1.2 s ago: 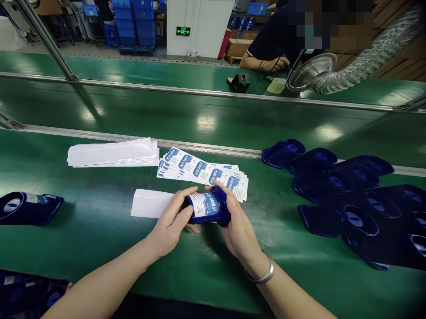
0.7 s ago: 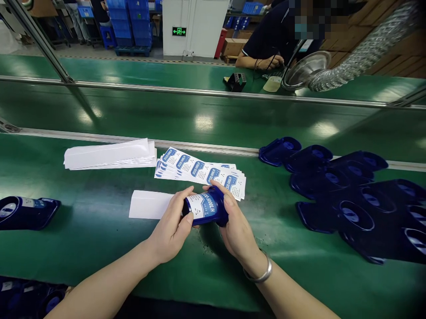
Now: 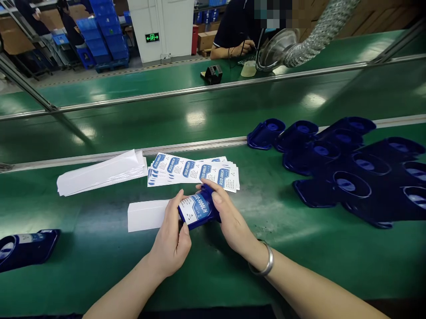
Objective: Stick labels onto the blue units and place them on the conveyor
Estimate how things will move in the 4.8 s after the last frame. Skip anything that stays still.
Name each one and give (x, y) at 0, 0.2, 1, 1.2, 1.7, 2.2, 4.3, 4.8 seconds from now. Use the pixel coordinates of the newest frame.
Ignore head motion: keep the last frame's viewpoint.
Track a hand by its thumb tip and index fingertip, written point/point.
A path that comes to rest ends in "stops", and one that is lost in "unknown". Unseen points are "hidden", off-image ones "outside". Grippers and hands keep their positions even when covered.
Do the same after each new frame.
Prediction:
blue plastic unit with label: (199, 207) (200, 208) (199, 213) (198, 215) (170, 205) (170, 215) (155, 201) (163, 204)
left hand: (187, 222)/(183, 194) (187, 223)/(184, 194) (183, 204)/(199, 202) (184, 203)/(209, 214) (180, 220)/(171, 184) (188, 223)/(170, 192) (181, 207)/(158, 186) unknown
right hand: (214, 192)/(202, 181) (215, 193)/(203, 180) (213, 191)/(197, 183) (211, 191)/(194, 186) (214, 192)/(209, 198) (210, 201)/(203, 208) (217, 200)/(213, 208) (205, 200)/(198, 202)

